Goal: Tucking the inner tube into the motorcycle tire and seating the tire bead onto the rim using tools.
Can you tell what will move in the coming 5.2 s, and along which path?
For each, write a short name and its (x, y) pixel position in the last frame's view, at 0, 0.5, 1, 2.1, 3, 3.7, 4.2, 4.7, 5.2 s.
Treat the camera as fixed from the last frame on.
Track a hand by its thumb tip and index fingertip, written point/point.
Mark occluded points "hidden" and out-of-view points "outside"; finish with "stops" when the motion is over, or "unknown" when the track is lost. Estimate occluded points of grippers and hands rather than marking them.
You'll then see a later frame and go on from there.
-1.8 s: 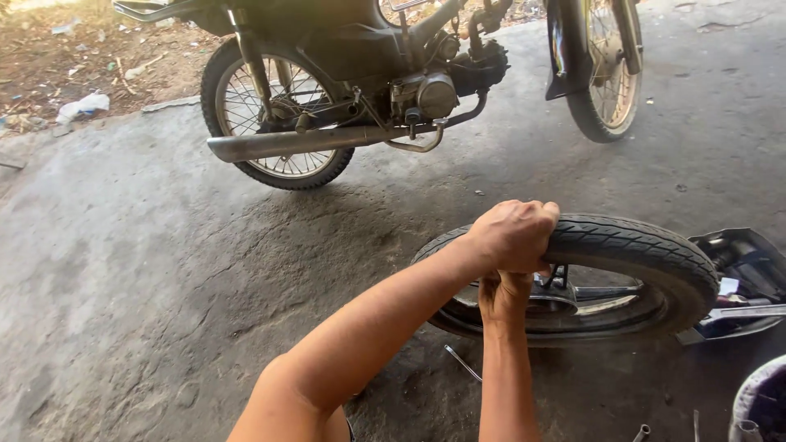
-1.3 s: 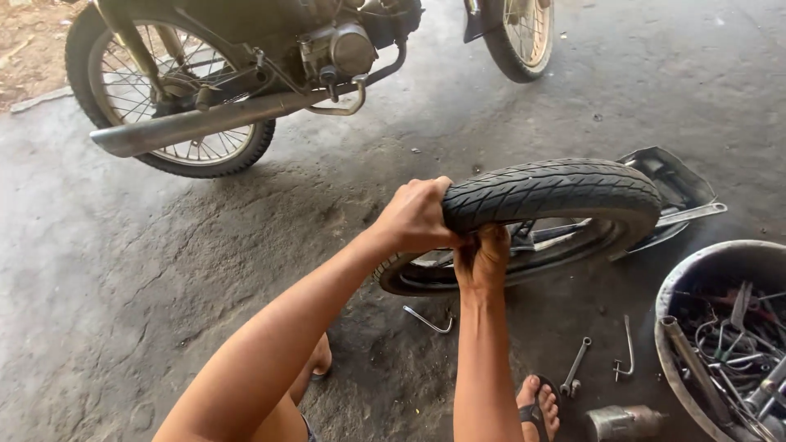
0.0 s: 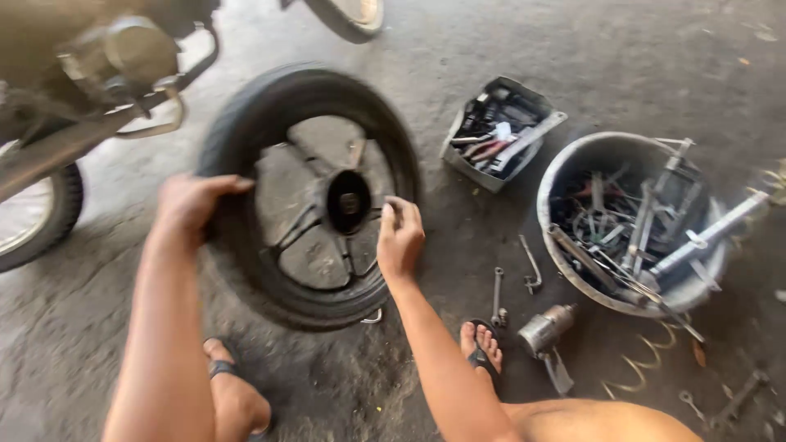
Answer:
black five-spoke motorcycle wheel with tire: (317, 199) (324, 273) (317, 230) (349, 264) (341, 267) (327, 284) (331, 283) (342, 278) (337, 277)
metal tire lever with hooked end: (372, 319) (372, 319) hidden hidden (447, 322) (417, 230) (418, 210) (438, 221) (421, 209)
left hand: (244, 189)/(222, 187) (232, 311)/(240, 322) (220, 233)/(221, 243) (261, 309)/(260, 314) (253, 298)/(236, 318) (235, 302)/(230, 329) (206, 318)/(237, 343) (219, 318)/(242, 335) (225, 319)/(250, 341)
right hand: (385, 207)/(385, 201) (490, 323)/(488, 315) (376, 373)/(357, 357) (298, 317)/(284, 315) (449, 328)/(449, 323) (420, 243)/(429, 230) (403, 216)/(419, 211) (425, 225)/(432, 221) (412, 213)/(417, 206)

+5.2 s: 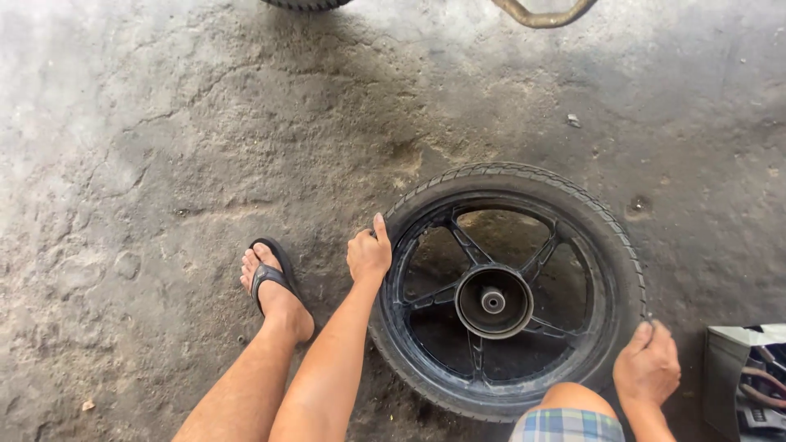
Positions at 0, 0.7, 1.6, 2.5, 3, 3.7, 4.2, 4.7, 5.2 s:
metal tire lever with hooked end: (648, 322) (405, 324) (403, 328) (410, 315) (424, 360) (419, 370) (412, 377) (408, 375) (407, 404)
left hand: (377, 218)/(377, 245) (377, 215)/(371, 234) (377, 219)/(371, 236) (379, 228)/(379, 249) (377, 220)/(377, 234) (378, 220)/(376, 235) (377, 227)/(374, 239) (356, 264)/(362, 274) (355, 259)/(361, 270)
right hand: (644, 329)/(654, 324) (406, 327)/(408, 321) (409, 332)/(408, 338) (421, 332)/(409, 306) (429, 360)/(427, 360) (420, 378)/(424, 392) (411, 396)/(422, 394) (404, 394)/(414, 393) (429, 420)/(429, 411)

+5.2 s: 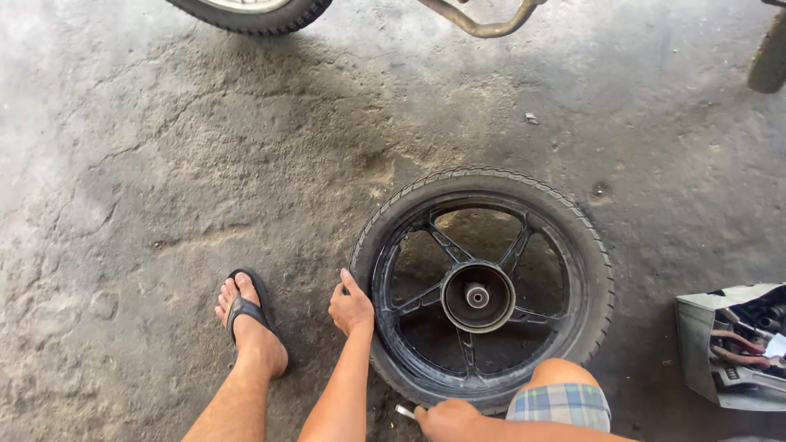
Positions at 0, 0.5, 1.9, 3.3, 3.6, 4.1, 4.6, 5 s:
metal tire lever with hooked end: (408, 413) (455, 219) (458, 175) (501, 212) (506, 208) (489, 242) (524, 183) (529, 183)
left hand: (344, 272)/(351, 284) (367, 215)/(364, 218) (424, 211)/(408, 206) (472, 189)/(447, 173) (473, 190)/(448, 177) (472, 189)/(444, 181) (472, 185)/(443, 178) (481, 169)/(440, 165)
right hand: (430, 425)/(430, 416) (456, 221)/(451, 213) (469, 124)/(475, 136) (502, 236)/(503, 211) (503, 233)/(506, 206) (501, 230)/(505, 194) (565, 150)/(548, 162) (568, 162)/(559, 160)

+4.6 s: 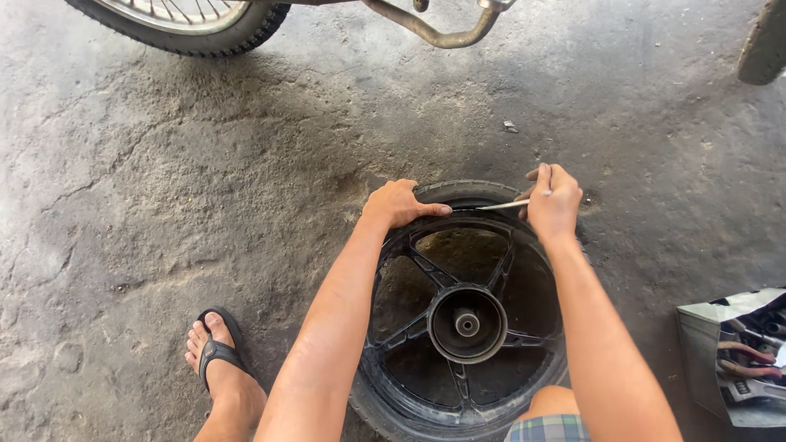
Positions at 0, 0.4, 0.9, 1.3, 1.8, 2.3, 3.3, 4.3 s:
metal tire lever with hooked end: (504, 205) (510, 201) (566, 298) (547, 309) (550, 306) (547, 391) (544, 340) (397, 299)
left hand: (448, 213)/(419, 202) (455, 198)/(414, 190) (435, 172)/(404, 199) (426, 172)/(409, 178) (336, 287)/(322, 285) (366, 241)/(344, 224) (368, 220)/(345, 249) (341, 214)/(346, 229)
right hand: (543, 170)/(527, 183) (548, 178)/(539, 175) (609, 294)/(605, 286) (588, 286)/(591, 283) (594, 282)/(593, 285) (595, 392)/(606, 382) (586, 338)/(607, 321) (402, 366)/(394, 365)

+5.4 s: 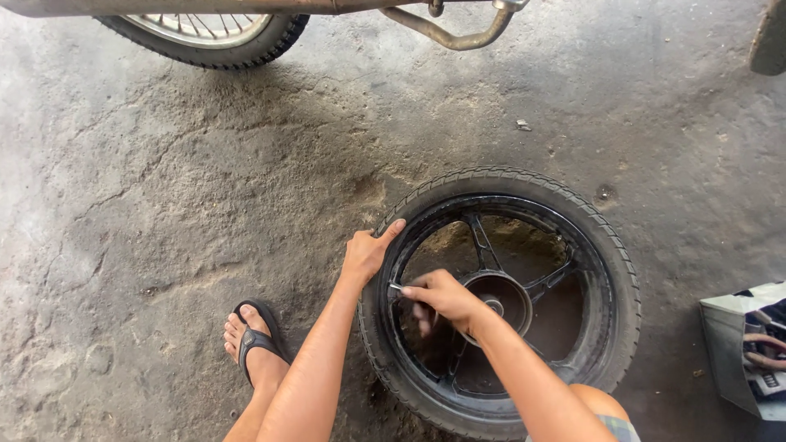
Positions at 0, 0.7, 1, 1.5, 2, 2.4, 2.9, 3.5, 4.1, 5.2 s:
black five-spoke motorcycle wheel with tire: (497, 304) (500, 306) (497, 306) (497, 302) (499, 305) (500, 303) (503, 301) (492, 299) (504, 300) (510, 294)
metal tire lever with hooked end: (399, 287) (372, 292) (371, 293) (398, 323) (394, 333) (379, 339) (374, 330) (381, 349) (645, 279) (645, 276)
left hand: (407, 223)/(380, 238) (401, 235)/(380, 250) (401, 233)/(377, 251) (407, 230)/(383, 243) (409, 233)/(382, 242) (401, 227)/(373, 251) (378, 231)/(363, 250) (374, 228)/(359, 242) (506, 153)/(466, 174) (543, 159)/(512, 163)
right hand: (407, 294)/(411, 306) (357, 301)/(353, 307) (356, 307)/(360, 314) (401, 328)/(400, 322) (386, 333)/(398, 344) (382, 340)/(373, 354) (360, 342)/(366, 350) (394, 381)/(405, 370) (641, 276)/(648, 291) (643, 271)/(649, 289)

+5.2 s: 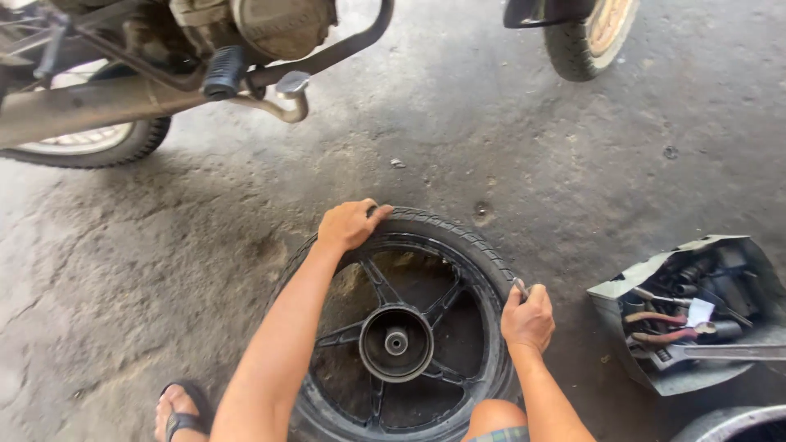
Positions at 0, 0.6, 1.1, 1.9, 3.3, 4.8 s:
black five-spoke motorcycle wheel with tire: (395, 336) (394, 346) (397, 348) (396, 364) stops
metal tire lever with hooked end: (521, 287) (522, 277) (546, 360) (526, 371) (306, 375) (272, 393)
left hand: (388, 207)/(376, 212) (272, 371)/(273, 391) (275, 312)/(262, 309) (275, 305)/(277, 334) (293, 318)/(290, 323) (303, 319)/(300, 320)
right hand: (517, 284)/(527, 299) (516, 276)/(530, 290) (534, 373)/(536, 373) (521, 387)/(537, 389) (314, 381)/(308, 367) (277, 380)/(270, 397)

